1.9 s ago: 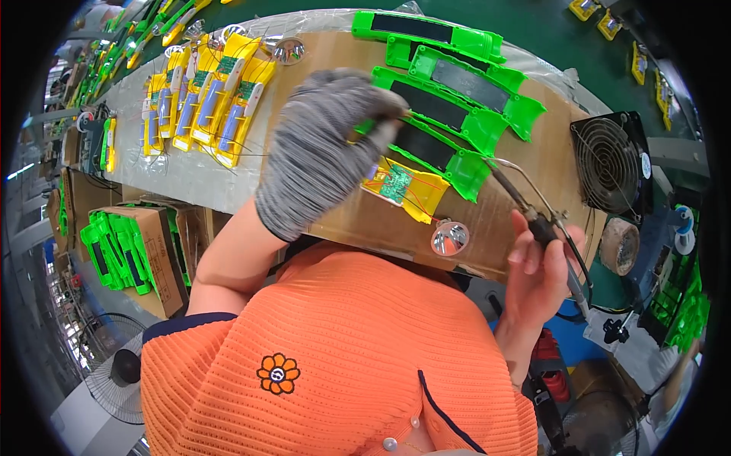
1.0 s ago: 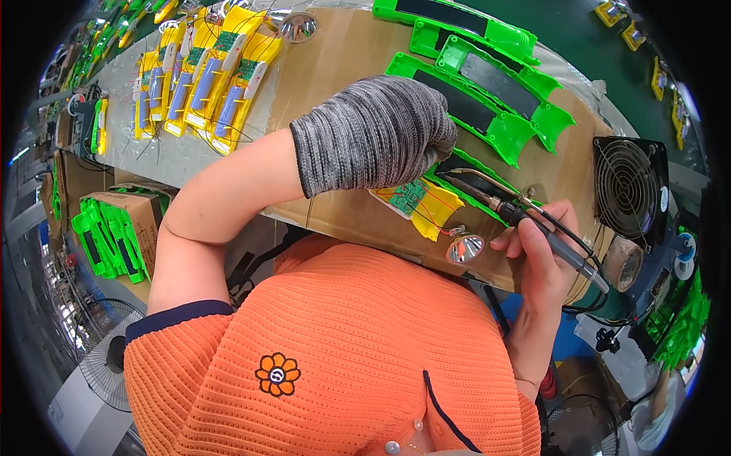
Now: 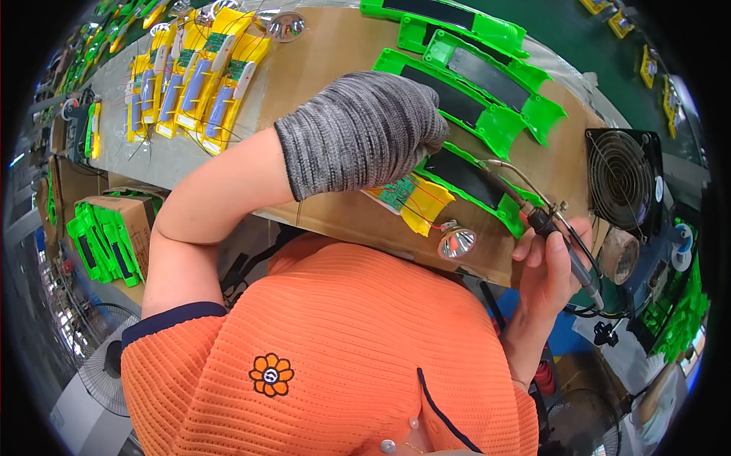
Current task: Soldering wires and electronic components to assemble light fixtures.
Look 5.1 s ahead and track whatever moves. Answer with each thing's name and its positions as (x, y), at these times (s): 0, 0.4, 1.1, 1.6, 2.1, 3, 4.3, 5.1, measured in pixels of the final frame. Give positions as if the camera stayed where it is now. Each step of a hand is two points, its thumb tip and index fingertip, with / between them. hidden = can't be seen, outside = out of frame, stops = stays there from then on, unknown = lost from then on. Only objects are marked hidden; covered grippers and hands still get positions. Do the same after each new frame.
soldering iron: (541, 223) (544, 231) (551, 244) (529, 230) (544, 237) (552, 216) (486, 257) (483, 254)
green housing with solar panel: (464, 178) (469, 181) (458, 174) (467, 182) (467, 182) (469, 159) (440, 139) (440, 139)
left hand: (421, 149)/(424, 141) (422, 181)/(434, 169) (451, 187)/(455, 176) (450, 185)/(450, 174) (452, 181)/(451, 171) (444, 157)/(445, 147) (396, 190)/(402, 182) (399, 190)/(405, 182)
right hand: (552, 233)/(560, 227) (557, 244)/(559, 238) (562, 255)/(572, 249) (536, 239)/(550, 232) (545, 247)/(558, 242) (566, 230)/(566, 224) (495, 269)/(511, 264) (493, 264)/(507, 260)

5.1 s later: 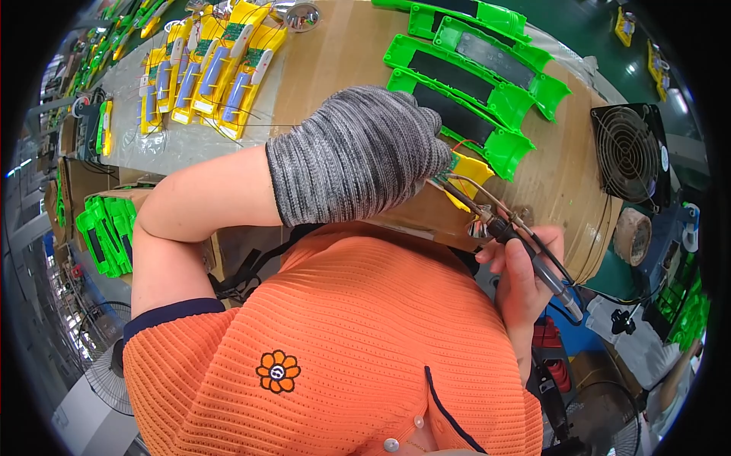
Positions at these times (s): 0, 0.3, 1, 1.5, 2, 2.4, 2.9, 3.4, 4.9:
soldering iron: (501, 231) (564, 223) (571, 228) (571, 230) (576, 230) (583, 233) (534, 224) (507, 204) (509, 207)
green housing with solar panel: (455, 116) (455, 116) (451, 161) outside outside outside hidden hidden hidden
yellow housing with circuit board: (450, 168) (450, 168) (445, 188) outside outside outside hidden hidden hidden
left hand: (417, 167)/(422, 159) (417, 167)/(422, 159) (380, 158)/(448, 138) outside unknown
right hand: (513, 241)/(526, 237) (575, 237)/(574, 233) (581, 240)/(578, 242) (581, 243)/(563, 251) (587, 246)/(582, 244) (593, 246)/(588, 245) (550, 238)/(551, 225) (518, 214)/(530, 210) (519, 215)/(531, 211)

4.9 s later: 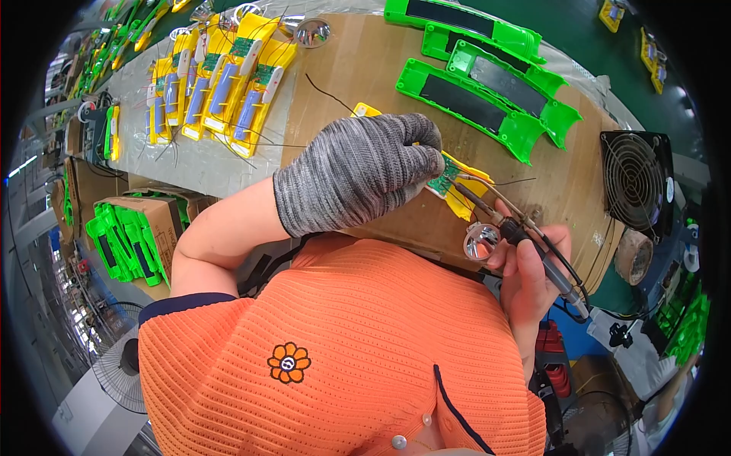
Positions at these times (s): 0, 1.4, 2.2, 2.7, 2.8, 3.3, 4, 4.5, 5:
soldering iron: (513, 233) (572, 249) (567, 188) (546, 206) (543, 208) (536, 203) (560, 223) (562, 233) (575, 252)
green housing with solar panel: (465, 105) (465, 105) (465, 105) (497, 174) (496, 176) (500, 179) (501, 179) (505, 178) (499, 169)
left hand: (420, 179)/(433, 168) (424, 173)/(427, 160) (442, 113)/(449, 102) (461, 142)/(466, 138) (456, 142)/(455, 140) (459, 143)/(455, 138) (467, 142)/(463, 135) (454, 189)/(465, 173) (489, 184)/(490, 174)
right hand: (522, 241)/(534, 236) (581, 262)/(581, 254) (581, 209)/(584, 201) (557, 215)/(566, 212) (555, 213)/(563, 212) (548, 208)/(556, 208) (568, 232)/(574, 231) (571, 245)/(573, 238) (585, 263)/(589, 255)

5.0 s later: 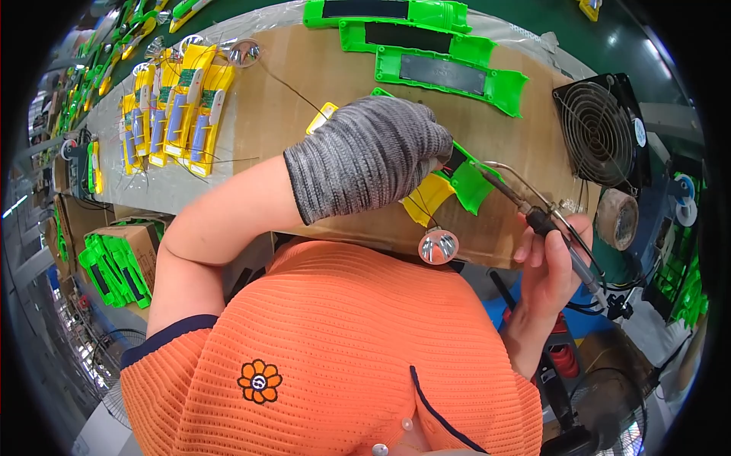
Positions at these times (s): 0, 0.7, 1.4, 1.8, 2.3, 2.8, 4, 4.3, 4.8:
soldering iron: (540, 222) (513, 208) (531, 187) (524, 180) (502, 217) (471, 218) (523, 210) (543, 208) (547, 208)
green housing with solar panel: (440, 148) (449, 161) (444, 147) (431, 126) (400, 109) (400, 109) (400, 109) (409, 114) (407, 92)
yellow housing with circuit board: (415, 194) (415, 194) (415, 194) (415, 194) (415, 194) (415, 194) (415, 194) (415, 194) (392, 128)
left hand: (430, 165)/(432, 155) (437, 163)/(434, 156) (429, 153)/(425, 143) (420, 125)/(411, 116) (343, 152)/(357, 133) (360, 169)/(373, 156) (362, 170)/(371, 155) (374, 105)/(387, 76) (333, 117)/(381, 68)
right hand: (554, 232)/(559, 224) (521, 218)/(536, 211) (549, 199)/(546, 195) (543, 193)/(545, 185) (520, 228)/(521, 219) (484, 226)/(496, 220) (535, 224)/(538, 217) (555, 218)/(552, 224) (556, 218)/(556, 220)

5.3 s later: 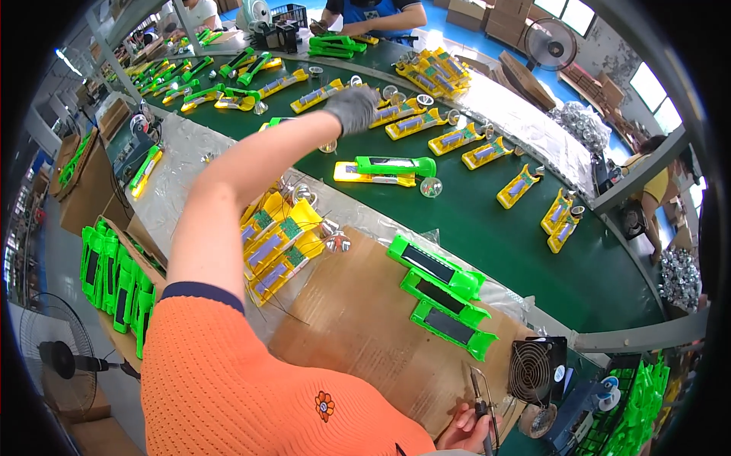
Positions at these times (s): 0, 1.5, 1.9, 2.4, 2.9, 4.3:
soldering iron: (482, 410) (487, 366) (476, 415) (430, 409) (422, 402) (464, 409)
green housing with solar panel: (450, 327) (430, 330) (409, 327) stops
left hand: (378, 118)/(372, 112) (392, 322)/(414, 319) (357, 336)/(382, 322) (372, 367)/(377, 363) (372, 362)/(376, 356) (371, 361)/(378, 353)
right hand: (488, 418)/(478, 424) (491, 374)/(494, 372) (481, 425)/(484, 418) (438, 417)/(444, 412) (427, 409)/(437, 405) (472, 417)/(475, 409)

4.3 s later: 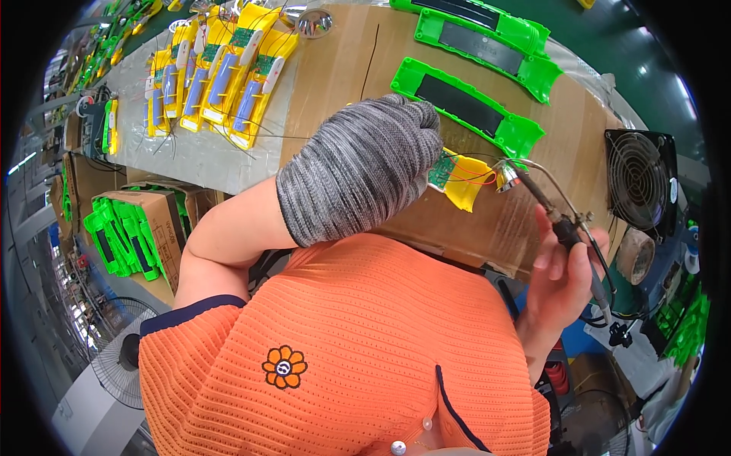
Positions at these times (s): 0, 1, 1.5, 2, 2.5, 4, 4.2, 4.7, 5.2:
soldering iron: (567, 233) (562, 174) (552, 211) (541, 206) (540, 205) (578, 242) (569, 240) (584, 231) (563, 233)
green housing with solar panel: (460, 105) (460, 105) (500, 172) (499, 173) (503, 172) (512, 171) (521, 178) stops
left hand: (419, 165)/(426, 149) (420, 97)/(429, 89) (464, 137)/(472, 132) (463, 139)/(469, 133) (465, 138)/(470, 131) (494, 181)/(496, 166) (492, 177)/(488, 168) (499, 182)/(501, 171) (497, 173)/(491, 165)
right hand: (580, 247)/(580, 233) (575, 190)/(577, 184) (565, 219)/(571, 216) (554, 212)/(561, 212) (554, 210)/(562, 211) (589, 253)/(590, 245) (579, 249)/(586, 243) (592, 245)/(594, 239) (572, 243)/(582, 238)

